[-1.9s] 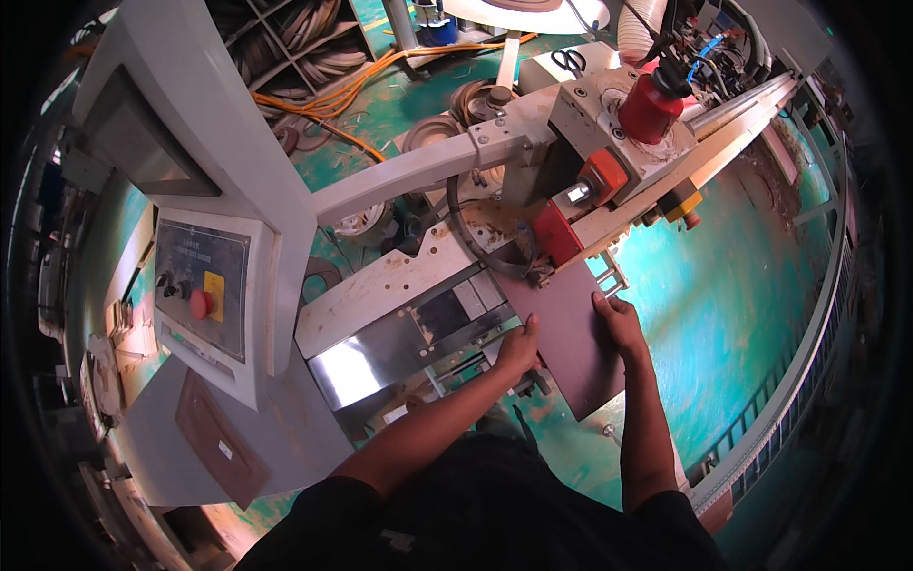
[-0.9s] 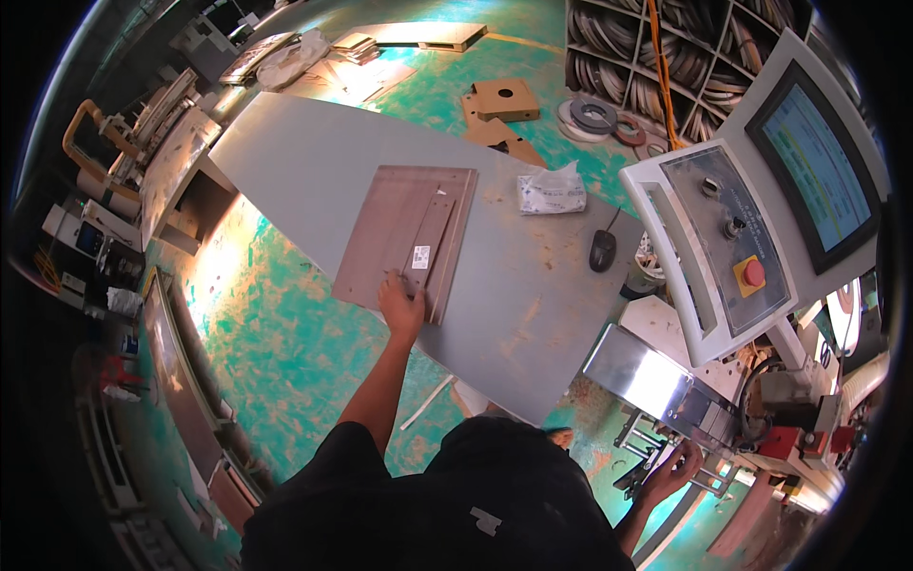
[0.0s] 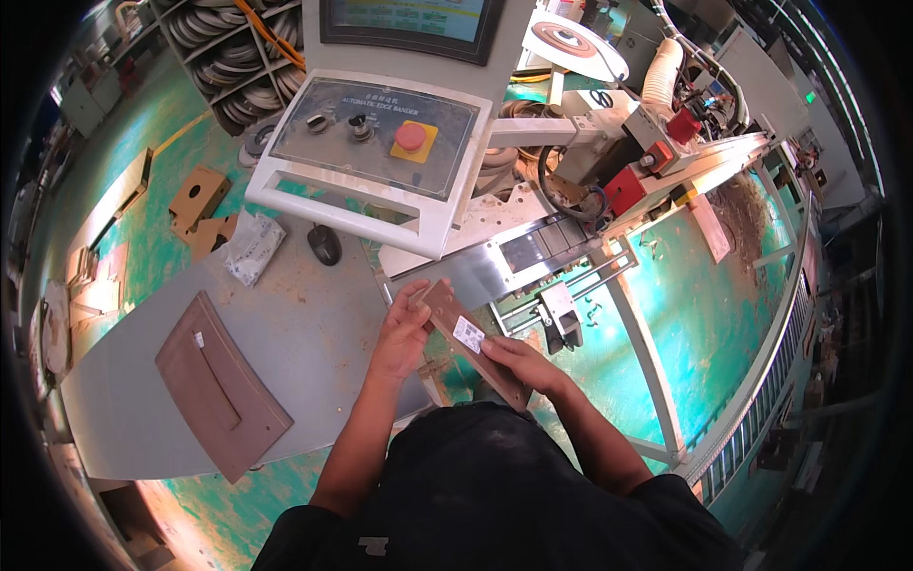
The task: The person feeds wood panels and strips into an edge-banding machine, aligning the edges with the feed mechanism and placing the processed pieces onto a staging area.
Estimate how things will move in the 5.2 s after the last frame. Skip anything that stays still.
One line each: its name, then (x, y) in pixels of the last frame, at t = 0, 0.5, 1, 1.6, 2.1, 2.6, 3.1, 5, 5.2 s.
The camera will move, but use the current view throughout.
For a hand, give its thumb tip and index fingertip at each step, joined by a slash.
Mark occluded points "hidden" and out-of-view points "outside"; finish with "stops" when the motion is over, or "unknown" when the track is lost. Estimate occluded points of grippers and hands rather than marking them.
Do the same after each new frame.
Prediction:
narrow brown wood strip with label: (475, 343) (558, 269) (566, 245) (594, 222) (640, 230) (652, 240) (735, 178) stops
narrow brown wood strip with label: (218, 378) (218, 378) (218, 378) (218, 378) (218, 378) (218, 378) (220, 378) (542, 262) (547, 260)
left hand: (425, 308)/(426, 281) (533, 293)/(535, 311) (538, 288)/(537, 307) (557, 280)/(562, 301) (596, 262)/(598, 278) (616, 277)/(607, 293) (248, 397)/(234, 405) (539, 278)/(542, 302) (543, 275)/(544, 302)
right hand: (488, 342)/(475, 352) (559, 292)/(558, 306) (556, 282)/(553, 295) (578, 272)/(575, 284) (610, 258)/(607, 271) (648, 235)/(648, 241) (628, 275)/(628, 270) (558, 278)/(555, 293) (561, 276)/(558, 293)

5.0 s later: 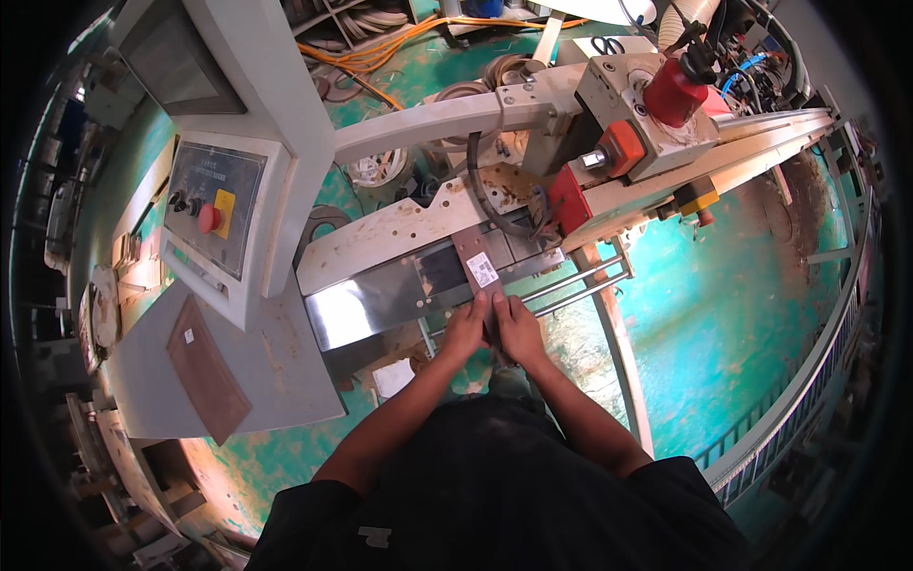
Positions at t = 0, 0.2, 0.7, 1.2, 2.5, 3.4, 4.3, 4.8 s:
narrow brown wood strip with label: (482, 277) (495, 267) (523, 247) (598, 261) hidden hidden hidden hidden
square brown wood panel with label: (205, 373) (205, 373) (205, 373) (205, 373) (217, 372) (207, 443) (288, 429) (384, 450)
left hand: (481, 294)/(491, 318) (487, 291)/(494, 318) (503, 289)/(509, 321) (566, 265)/(566, 297) (233, 420)/(247, 422) (216, 476)/(215, 469) (209, 414)/(219, 396) (330, 382)/(317, 355)
right hand: (501, 297)/(504, 310) (507, 295)/(510, 310) (524, 292)/(525, 306) (582, 269)/(580, 286) (557, 322)/(567, 306) (325, 379)/(339, 359) (381, 385)/(393, 360) (530, 457)/(521, 436)

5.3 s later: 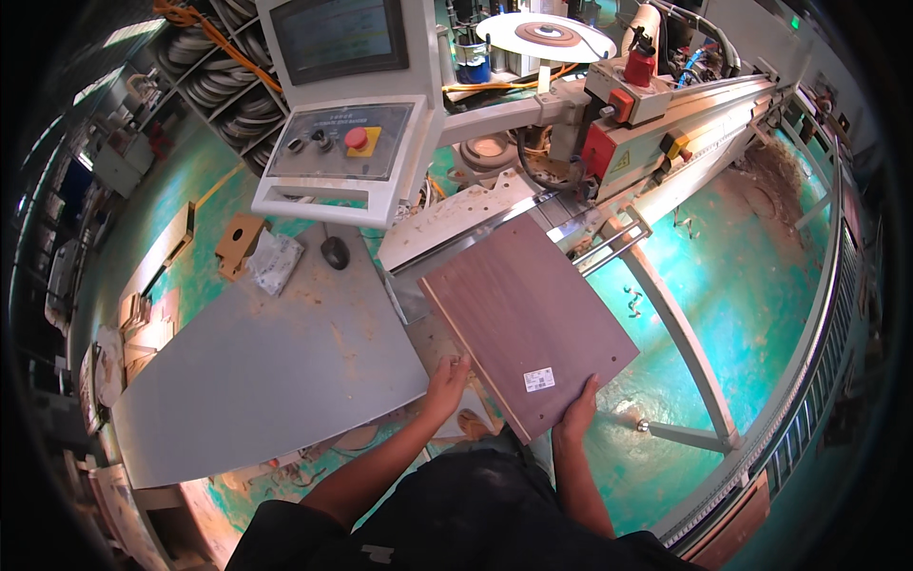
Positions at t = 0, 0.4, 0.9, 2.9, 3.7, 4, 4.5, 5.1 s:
square brown wood panel with label: (528, 321) (521, 308) (570, 287) hidden hidden hidden hidden hidden
left hand: (465, 360)/(463, 363) (468, 336)/(474, 353) (530, 308)/(533, 331) (451, 517)/(461, 517) (409, 542)/(414, 541) (424, 563)/(421, 556) outside outside
right hand: (596, 379)/(583, 371) (564, 368)/(569, 360) (621, 335)/(616, 332) (401, 438)/(405, 441) (312, 474)/(320, 475) (305, 502)/(310, 503) (337, 566)/(342, 564) outside

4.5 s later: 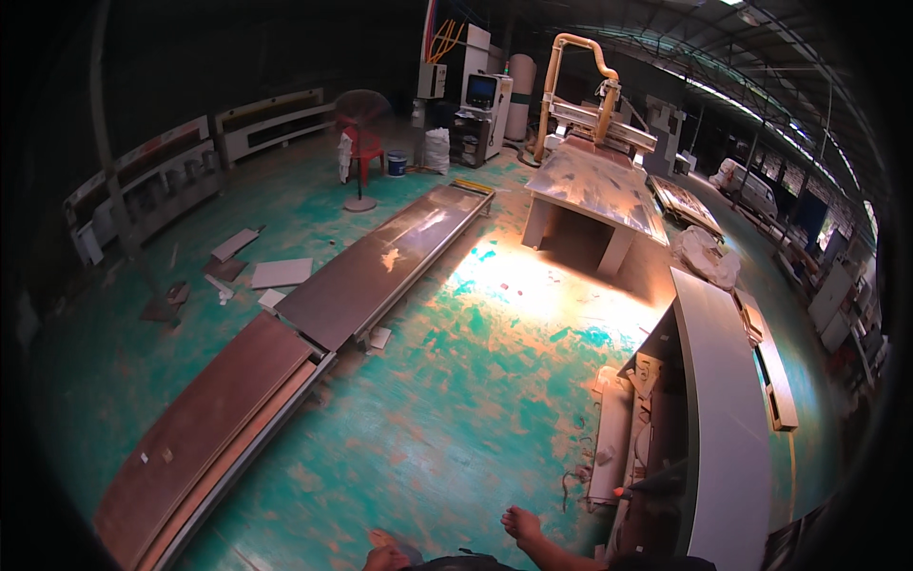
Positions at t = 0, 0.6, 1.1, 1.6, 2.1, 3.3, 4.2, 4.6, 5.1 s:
long brown panel with square cutout: (188, 433) (188, 433) (188, 433) (188, 433) (188, 433) (188, 433) (188, 433) (188, 433) (211, 441)
left hand: (390, 544)/(400, 550) (347, 515)/(346, 523) (324, 448)/(328, 456) (331, 415)/(329, 422) (370, 356)/(370, 364) (402, 281)/(406, 288) (421, 355)/(427, 351) (401, 407)/(407, 404) (372, 434)/(380, 430)
right hand: (513, 507)/(508, 511) (443, 477)/(442, 478) (421, 382)/(420, 388) (424, 389)/(422, 393) (484, 354)/(482, 357) (485, 296)/(488, 298) (434, 277)/(434, 279) (362, 313)/(365, 316) (306, 358)/(319, 367)

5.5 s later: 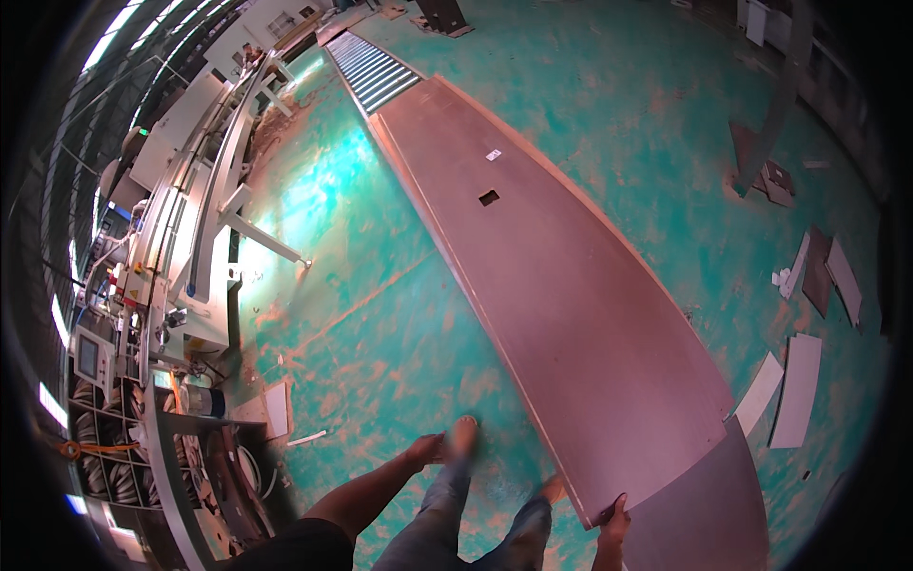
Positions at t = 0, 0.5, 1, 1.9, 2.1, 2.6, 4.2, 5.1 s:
long brown panel with square cutout: (549, 293) (529, 379) (512, 436) (507, 331) (499, 306) (494, 257) (515, 228) (389, 233)
left hand: (445, 431)/(451, 445) (444, 384)/(454, 392) (429, 383)/(433, 382) (510, 449)/(495, 448) (510, 458)/(496, 458) (521, 496)/(507, 499) (448, 310)/(477, 316) (337, 374)/(368, 354)
right hand: (627, 496)/(614, 499) outside outside outside (549, 505)/(568, 503) (472, 370)/(485, 376) outside (755, 519)/(774, 487)

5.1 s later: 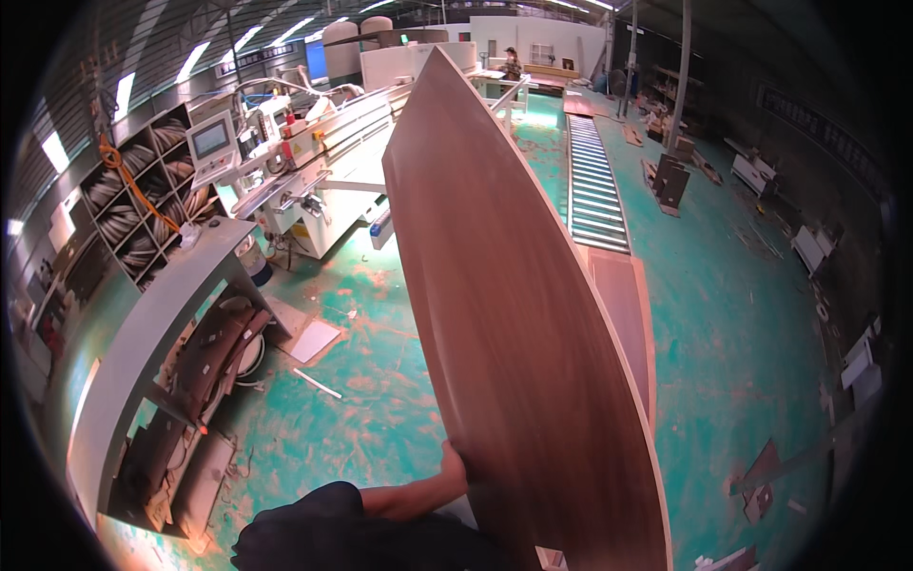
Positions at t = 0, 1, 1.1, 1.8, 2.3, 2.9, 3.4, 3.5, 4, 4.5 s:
long brown panel with square cutout: (528, 364) (366, 282) (365, 280) (345, 248) (352, 251) (350, 246) (351, 245) (349, 242) (339, 232) (329, 190)
left hand: (450, 439)/(475, 441) (345, 338)/(359, 341) (344, 334)/(358, 337) (331, 283)/(346, 296) (324, 280)/(334, 300) (303, 246)/(294, 238) (303, 247)/(295, 239) (302, 247)/(294, 239) (285, 218)/(283, 220) (283, 167)/(285, 179)
right hand: outside (511, 277)/(525, 294) (507, 274)/(522, 291) (466, 228)/(484, 238) (468, 228)/(486, 241) (486, 239)/(501, 234) (522, 323)/(535, 340) (510, 318)/(521, 333) (570, 295)/(574, 318) (514, 216)/(536, 220)

